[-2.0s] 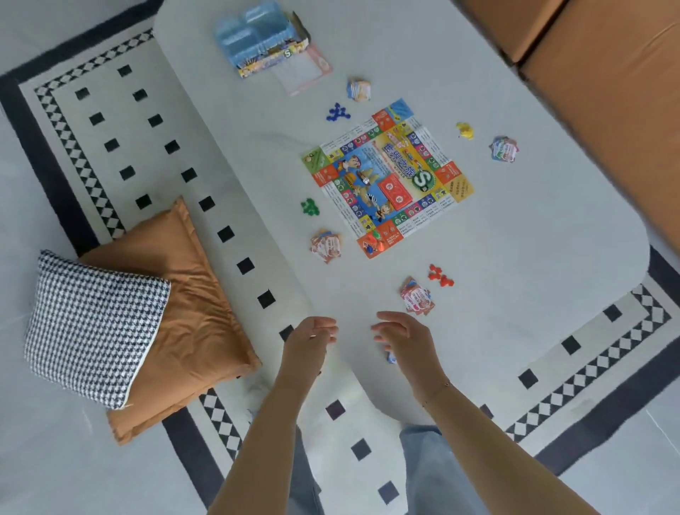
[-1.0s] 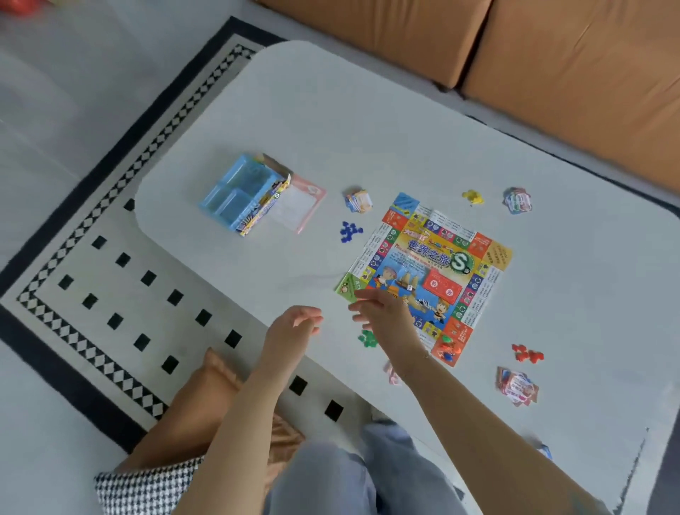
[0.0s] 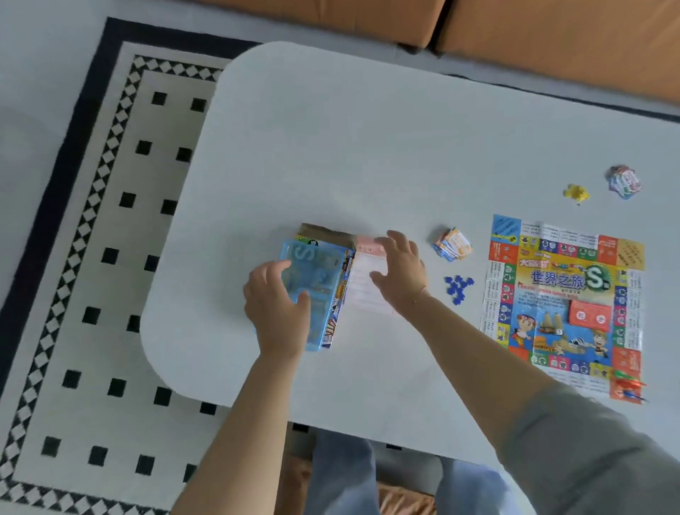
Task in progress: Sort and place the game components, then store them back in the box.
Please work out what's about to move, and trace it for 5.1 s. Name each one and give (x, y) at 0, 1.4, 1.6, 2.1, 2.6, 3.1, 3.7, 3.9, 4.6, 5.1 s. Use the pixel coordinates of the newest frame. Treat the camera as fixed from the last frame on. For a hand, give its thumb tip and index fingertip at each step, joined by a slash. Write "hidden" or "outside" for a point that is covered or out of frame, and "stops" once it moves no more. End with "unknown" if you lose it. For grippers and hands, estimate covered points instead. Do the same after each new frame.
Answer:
translucent blue plastic tray: (309, 290) (341, 307) (341, 299) (368, 268) (364, 191) (414, 203) (437, 207) (422, 215) (392, 242) (359, 235)
pink and white paper sheet: (371, 275) (344, 311) (344, 301) (367, 266) (364, 189) (408, 213) (425, 218) (410, 221) (384, 252) (358, 254)
colorful cardboard game box: (325, 287) (325, 287) (325, 287) (318, 293) (333, 305) (354, 301) (362, 306) (361, 312) (369, 346) (369, 343)
left hand: (301, 292)/(285, 265) (317, 294)/(323, 281) (323, 289)/(328, 277) (301, 249)/(307, 254) (308, 242)/(318, 239) (343, 241)/(343, 227) (357, 253)/(358, 234) (360, 258)/(360, 240) (378, 270)/(367, 268) (359, 270)/(348, 277)
right hand: (376, 272)/(378, 237) (351, 303)/(347, 274) (348, 293)/(368, 252) (382, 266)/(379, 259) (373, 197)/(376, 191) (422, 221)/(431, 202) (445, 219)/(456, 203) (428, 216)/(440, 209) (405, 250)/(411, 231) (409, 263)/(415, 236)

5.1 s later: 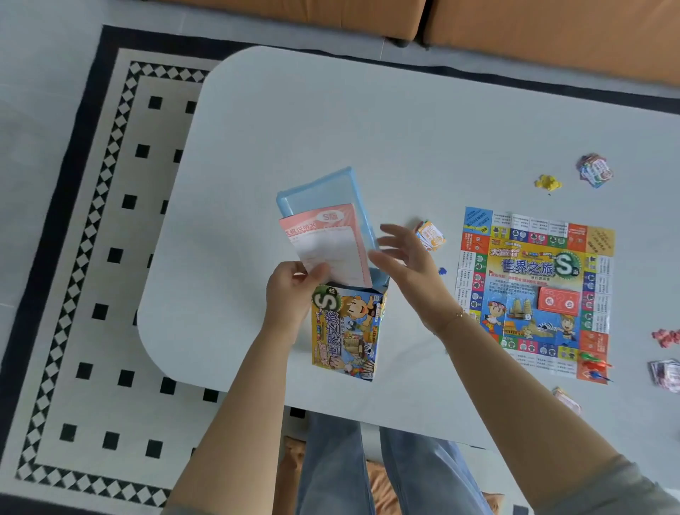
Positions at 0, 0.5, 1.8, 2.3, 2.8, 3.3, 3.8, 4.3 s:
translucent blue plastic tray: (330, 230) (331, 228) (359, 206) (347, 220) (347, 221) (348, 235) (343, 256) (342, 241)
pink and white paper sheet: (329, 247) (330, 246) (360, 240) (347, 246) (338, 243) hidden hidden hidden
colorful cardboard game box: (347, 330) (351, 331) (362, 272) (354, 264) (350, 260) (348, 257) (343, 252) (345, 245)
left hand: (327, 262)/(319, 269) (332, 264)/(324, 273) (336, 241)/(326, 232) (335, 257)/(322, 236) (330, 235)/(327, 214) (330, 216)/(322, 202) (327, 248)/(320, 227) (307, 233)/(317, 218)
right hand: (370, 254)/(378, 229) (372, 286)/(377, 277) (400, 254)/(397, 235) (382, 250)/(388, 237) (384, 261)/(387, 243) (382, 261)/(389, 246) (388, 254)/(378, 241) (376, 239)/(370, 224)

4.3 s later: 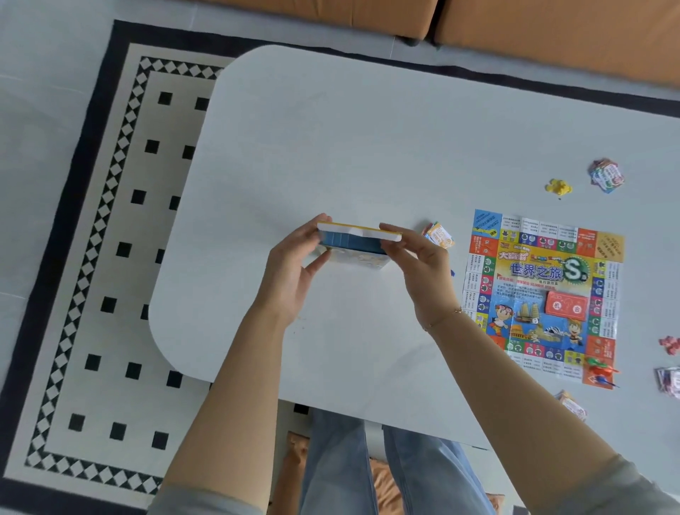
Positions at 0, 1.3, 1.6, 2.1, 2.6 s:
colorful cardboard game box: (356, 247) (351, 247) (353, 249) (342, 275) (289, 269)
left hand: (319, 234)/(329, 220) (322, 234)/(329, 223) (329, 238)/(331, 223) (329, 262)/(321, 241) (273, 236)/(264, 232)
right hand: (387, 241)/(381, 227) (381, 253)/(378, 238) (383, 249)/(380, 237) (369, 259)/(374, 242) (311, 269)/(315, 258)

